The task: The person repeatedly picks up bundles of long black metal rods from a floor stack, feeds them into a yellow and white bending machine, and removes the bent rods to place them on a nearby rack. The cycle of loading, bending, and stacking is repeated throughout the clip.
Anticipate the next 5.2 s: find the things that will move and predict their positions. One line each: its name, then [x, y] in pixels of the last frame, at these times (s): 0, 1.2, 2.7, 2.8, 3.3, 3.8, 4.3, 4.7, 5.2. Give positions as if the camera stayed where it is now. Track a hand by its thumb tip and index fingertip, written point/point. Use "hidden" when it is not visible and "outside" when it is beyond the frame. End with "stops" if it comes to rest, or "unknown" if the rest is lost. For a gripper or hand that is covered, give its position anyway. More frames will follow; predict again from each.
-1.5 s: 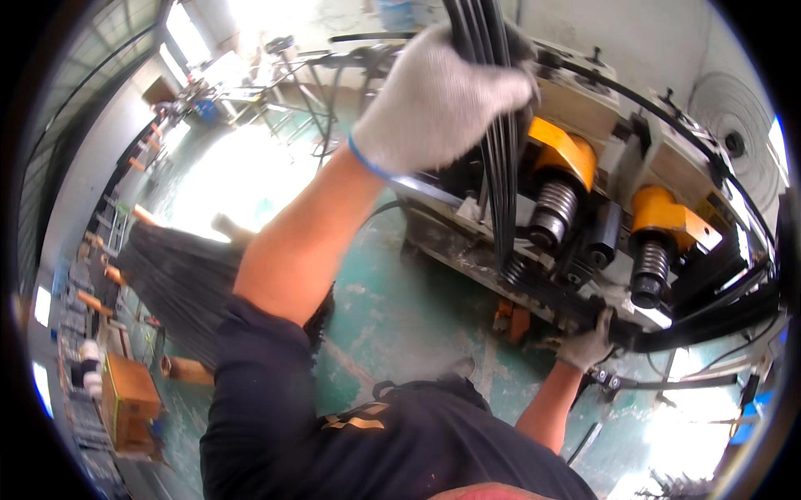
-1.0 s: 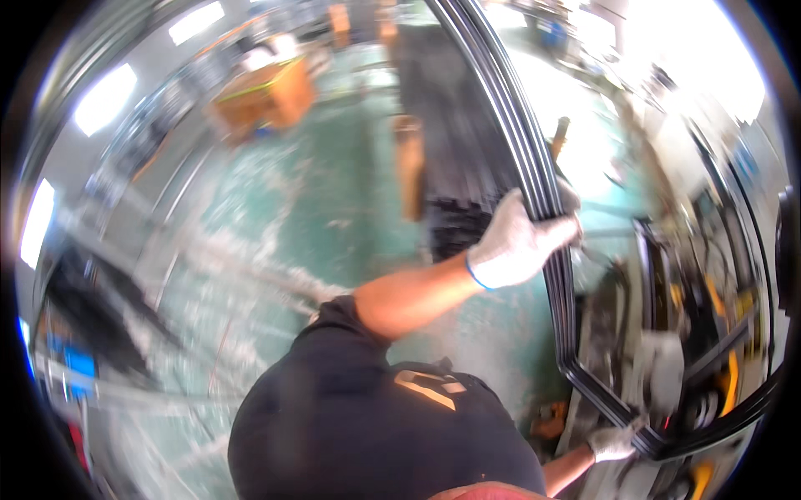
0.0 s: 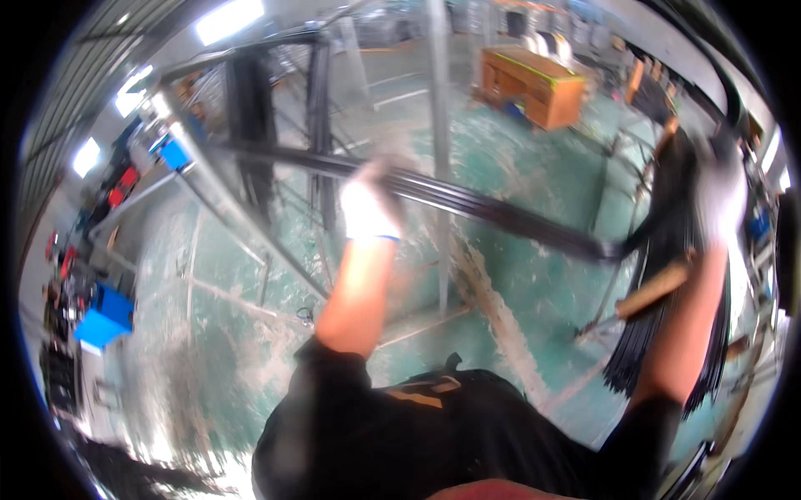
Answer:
bundle of long black rods: hidden hidden [691, 356] [683, 366] [653, 484] hidden hidden hidden hidden
left hand: [383, 164]/[391, 160] [648, 304]/[646, 303] [706, 305]/[706, 319] [705, 314]/[705, 325] [728, 379]/[726, 381] unknown
right hand: [704, 148]/[702, 137] [710, 357]/[718, 369] [636, 447]/[634, 464] [610, 476]/[608, 490] outside outside unknown

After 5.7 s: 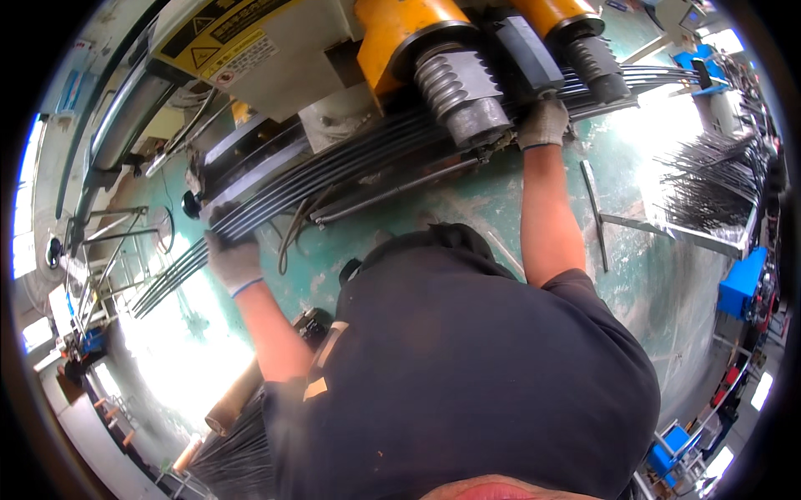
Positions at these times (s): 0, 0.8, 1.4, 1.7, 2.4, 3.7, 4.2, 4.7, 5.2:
bundle of long black rods: [513, 110] [498, 102] [223, 253] [173, 288] [213, 255] [526, 91] stops
left hand: [208, 230]/[217, 210] [248, 207]/[267, 183] [152, 307]/[154, 292] [144, 315]/[143, 300] [144, 299]/[144, 289] [335, 268]/[328, 263] [308, 242]/[317, 236] [295, 219]/[301, 213] [333, 113]/[342, 107]
right hand: [523, 94]/[523, 90] [531, 107]/[544, 94] [524, 169]/[515, 173] [510, 193]/[497, 206] [515, 246]/[516, 238] [491, 180]/[495, 190] [517, 252]/[520, 260] [517, 217]/[519, 224] [521, 230]/[524, 233]

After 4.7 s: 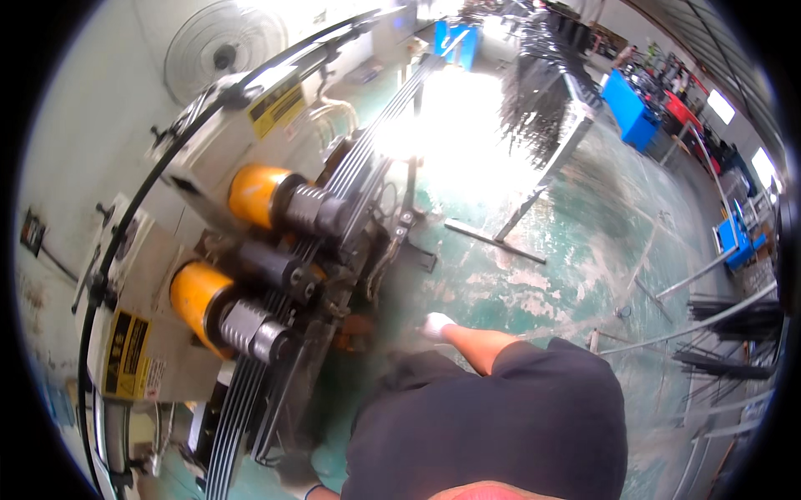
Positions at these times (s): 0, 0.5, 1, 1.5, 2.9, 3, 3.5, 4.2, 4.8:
left hand: [282, 457]/[282, 451] [223, 383]/[227, 374] [127, 339]/[136, 324] [40, 240]/[44, 223] [52, 231]/[54, 228] [53, 234]/[52, 232] [88, 315]/[90, 308] [93, 329]/[85, 309] [93, 305]/[92, 297]
right hand: [417, 330]/[425, 331] [431, 333]/[438, 330] [432, 323]/[440, 325] [387, 284]/[390, 281] [293, 249]/[293, 235] [293, 249]/[292, 236] [300, 254]/[296, 247] stops

